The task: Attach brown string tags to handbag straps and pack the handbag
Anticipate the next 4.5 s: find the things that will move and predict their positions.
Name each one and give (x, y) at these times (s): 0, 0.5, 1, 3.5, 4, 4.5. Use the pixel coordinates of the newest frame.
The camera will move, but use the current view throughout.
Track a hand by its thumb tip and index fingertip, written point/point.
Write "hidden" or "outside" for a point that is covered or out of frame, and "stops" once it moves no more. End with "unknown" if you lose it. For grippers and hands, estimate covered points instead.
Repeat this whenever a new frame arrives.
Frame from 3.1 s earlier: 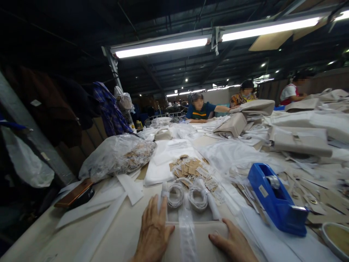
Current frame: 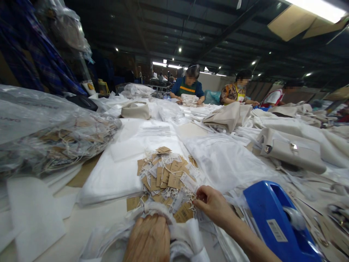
beige handbag with coiled wrapped straps: (164, 253) (167, 256) hidden hidden hidden (141, 260)
brown string tag: (184, 212) (191, 190) (212, 183) hidden hidden hidden
right hand: (197, 201)/(198, 201) (233, 178)/(232, 177) (226, 169)/(226, 170) (170, 218)/(166, 217) (170, 214)/(168, 211) (174, 212)/(182, 220)

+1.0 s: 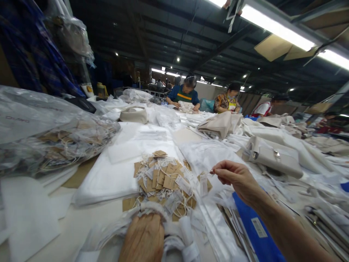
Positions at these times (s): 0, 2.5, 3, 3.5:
right hand: (216, 171)/(217, 172) (166, 218)/(161, 217) (166, 215)/(163, 213) (170, 211)/(176, 218)

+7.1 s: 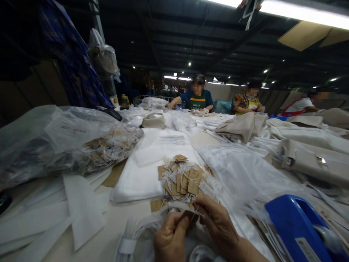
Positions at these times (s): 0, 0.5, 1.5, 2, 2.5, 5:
beige handbag with coiled wrapped straps: (174, 252) (174, 252) outside outside outside hidden
brown string tag: (188, 210) (187, 216) (206, 196) (209, 205) (209, 205) hidden
left hand: (188, 214)/(187, 220) (185, 218)/(182, 215) (182, 228)/(189, 222) (184, 227)/(190, 222) unknown
right hand: (198, 208)/(194, 216) (191, 224)/(187, 224) (204, 201)/(208, 210) unknown

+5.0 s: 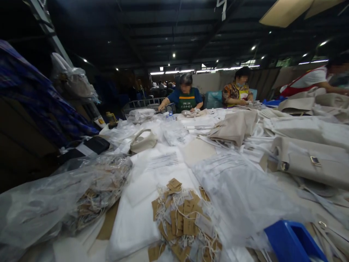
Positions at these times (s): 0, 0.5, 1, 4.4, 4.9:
beige handbag with coiled wrapped straps: hidden (200, 189) (202, 142) (198, 151) (198, 151)
beige handbag with foam-wrapped flap: (232, 128) (232, 128) (232, 128) (267, 158) (243, 254)

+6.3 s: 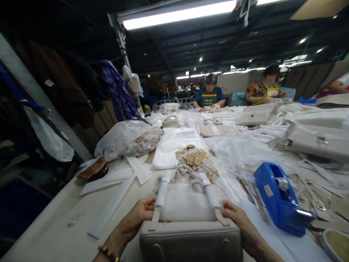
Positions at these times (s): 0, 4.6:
beige handbag with foam-wrapped flap: (190, 227) (190, 216)
left hand: (162, 218)/(166, 205) (177, 188)/(177, 180)
right hand: (217, 213)/(215, 209) (209, 213)/(211, 217)

